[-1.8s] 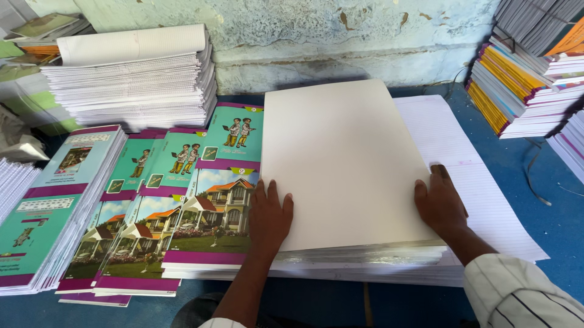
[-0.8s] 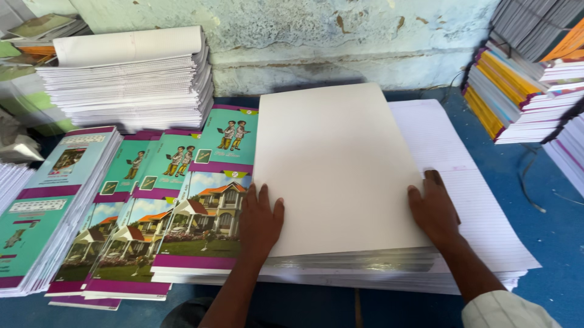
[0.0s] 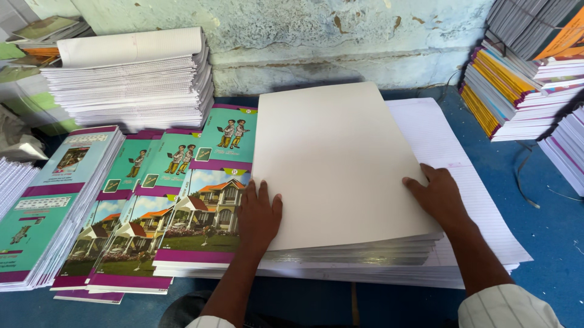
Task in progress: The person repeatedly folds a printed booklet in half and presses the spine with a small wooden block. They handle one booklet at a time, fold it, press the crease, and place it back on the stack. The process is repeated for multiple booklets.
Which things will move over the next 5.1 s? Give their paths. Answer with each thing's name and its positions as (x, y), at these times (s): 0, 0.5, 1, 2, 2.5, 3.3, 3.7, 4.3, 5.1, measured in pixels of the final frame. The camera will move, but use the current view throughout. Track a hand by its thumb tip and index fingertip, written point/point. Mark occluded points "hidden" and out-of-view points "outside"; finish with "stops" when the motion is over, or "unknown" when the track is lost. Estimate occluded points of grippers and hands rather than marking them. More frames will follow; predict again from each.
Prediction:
teal and purple booklet cover with white inside: (335, 164) (334, 160) (333, 160) (360, 161) (370, 163) (383, 162) (382, 162) (380, 161) (368, 159)
left hand: (278, 197)/(262, 182) (263, 185)/(250, 183) (259, 188)/(258, 186) (280, 189)/(270, 181) (290, 190)/(280, 178) (304, 191)/(291, 178) (305, 190)/(299, 181) (315, 191)/(317, 184) (319, 187)/(323, 177)
right hand: (406, 182)/(415, 175) (416, 176)/(418, 171) (415, 182)/(422, 173) (443, 178)/(449, 166) (458, 172)/(460, 167) (480, 150)/(466, 149) (473, 146)/(458, 140) (463, 141)/(448, 135) (429, 153)/(420, 127)

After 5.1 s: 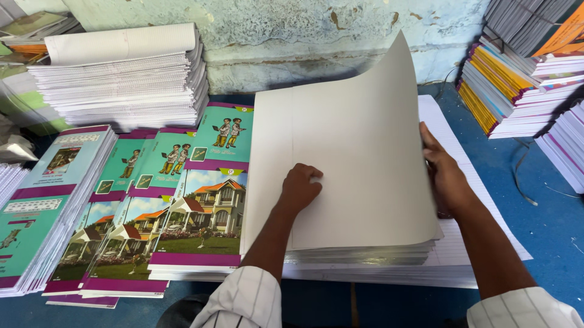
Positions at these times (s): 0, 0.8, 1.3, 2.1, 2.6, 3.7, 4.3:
teal and purple booklet cover with white inside: (365, 157) (368, 148) (348, 138) (329, 131) (329, 133) (332, 138) (330, 141)
left hand: (315, 185)/(319, 175) (318, 166)/(317, 175) (307, 154)/(318, 167) (303, 153)/(310, 165) (298, 152)/(305, 163) (305, 162)/(291, 156) (306, 168)/(286, 164)
right hand: (427, 151)/(418, 123) (353, 171)/(354, 145) (328, 188)/(323, 160) (328, 156)/(329, 138) (329, 139)/(340, 113) (332, 151)/(342, 123) (330, 153)/(340, 126)

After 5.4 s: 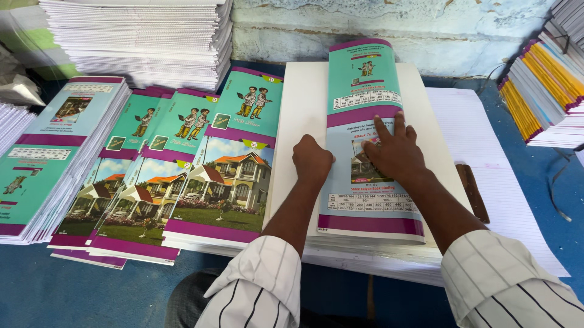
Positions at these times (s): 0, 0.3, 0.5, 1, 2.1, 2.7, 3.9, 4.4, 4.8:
left hand: (332, 157)/(317, 152) (332, 157)/(317, 151) (329, 157)/(316, 150) (328, 152)/(327, 137) (342, 156)/(339, 147) (343, 153)/(342, 139) (341, 155)/(343, 140) (353, 178)/(341, 149) (352, 179)/(341, 148)
right hand: (363, 145)/(378, 117) (363, 146)/(377, 118) (363, 147)/(376, 119) (363, 148)/(376, 120) (362, 150)/(375, 122) (377, 134)/(379, 119) (371, 139)/(386, 112) (371, 141)/(387, 116) (372, 146)/(386, 121)

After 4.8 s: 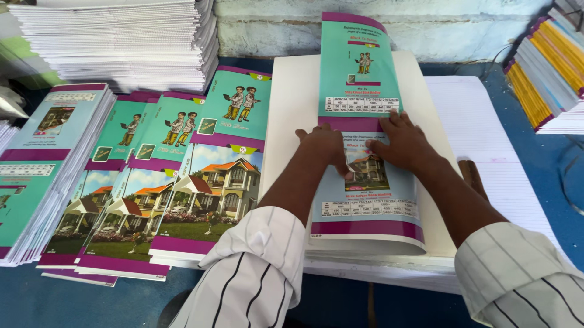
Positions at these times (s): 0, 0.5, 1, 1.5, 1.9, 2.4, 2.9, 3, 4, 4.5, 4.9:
small dark wooden block: (474, 186) (474, 186) (474, 186) (474, 186) (474, 186) (474, 186) (474, 186) (474, 186) (473, 195) (475, 144) (448, 123)
left hand: (347, 183)/(335, 149) (347, 182)/(334, 135) (346, 181)/(334, 135) (344, 181)/(332, 136) (345, 182)/(332, 135) (345, 183)/(332, 136) (345, 185)/(333, 137) (344, 184)/(333, 138) (343, 184)/(333, 139) stops
right hand: (369, 145)/(383, 118) (370, 160)/(393, 141) (371, 176)/(401, 162) (368, 190)/(401, 162) (366, 193)/(395, 164) (367, 192)/(393, 166) (386, 178)/(386, 173) (400, 170)/(400, 167) (458, 183)/(480, 189) (478, 144)/(485, 147) (450, 121)/(462, 118)

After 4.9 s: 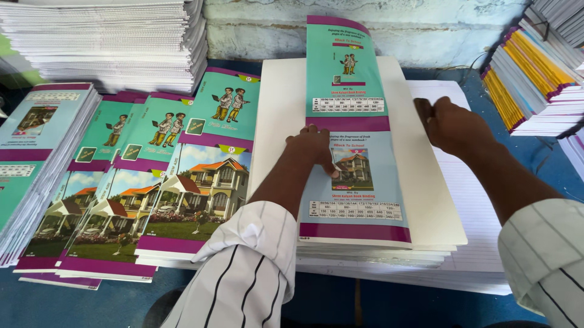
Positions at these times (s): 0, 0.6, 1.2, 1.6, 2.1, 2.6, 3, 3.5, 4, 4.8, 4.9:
small dark wooden block: (430, 120) (392, 117) (398, 121) (393, 124) (396, 125) (396, 127) (399, 136) (404, 151) (407, 169) (410, 177) (411, 176)
left hand: (334, 179)/(324, 138) (333, 180)/(324, 139) (334, 181)/(323, 137) (333, 179)/(324, 138) (334, 180)/(324, 139) (333, 182)/(329, 136) (334, 181)/(329, 136) (332, 179)/(329, 137) (331, 180)/(329, 136) (332, 174)/(337, 151) (332, 176)/(338, 157)
right hand: (432, 118)/(442, 116) (389, 118)/(390, 113) (383, 122)/(381, 120) (393, 126)/(383, 122) (397, 129)/(382, 120) (394, 132)/(382, 123) (397, 141)/(384, 130) (403, 157)/(386, 145) (407, 179)/(389, 163) (407, 185)/(391, 169) (406, 183)/(393, 168)

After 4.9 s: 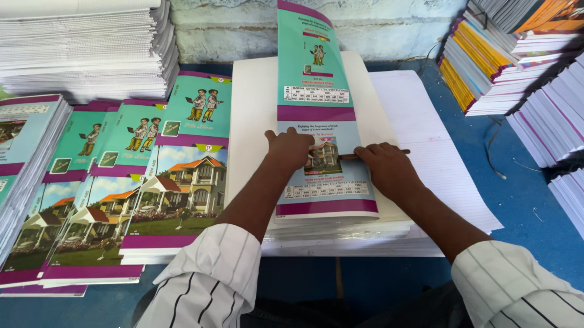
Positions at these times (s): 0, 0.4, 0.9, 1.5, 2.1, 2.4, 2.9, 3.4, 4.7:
small dark wooden block: (374, 155) (375, 155) (374, 155) (374, 148) (372, 148) (376, 163) (386, 189) (389, 199) (361, 170)
left hand: (306, 164)/(310, 146) (327, 187)/(312, 158) (327, 188)/(309, 159) (328, 182)/(310, 152) (326, 177)/(309, 147) (325, 176)/(308, 145) (325, 176)/(310, 141) (327, 178)/(311, 140) (325, 186)/(310, 150)
right hand: (372, 163)/(359, 150) (371, 162)/(361, 151) (370, 161)/(360, 151) (372, 154)/(359, 144) (369, 154)/(358, 145) (371, 173)/(362, 159) (385, 197)/(370, 184) (392, 210)/(373, 193) (361, 175)/(352, 159)

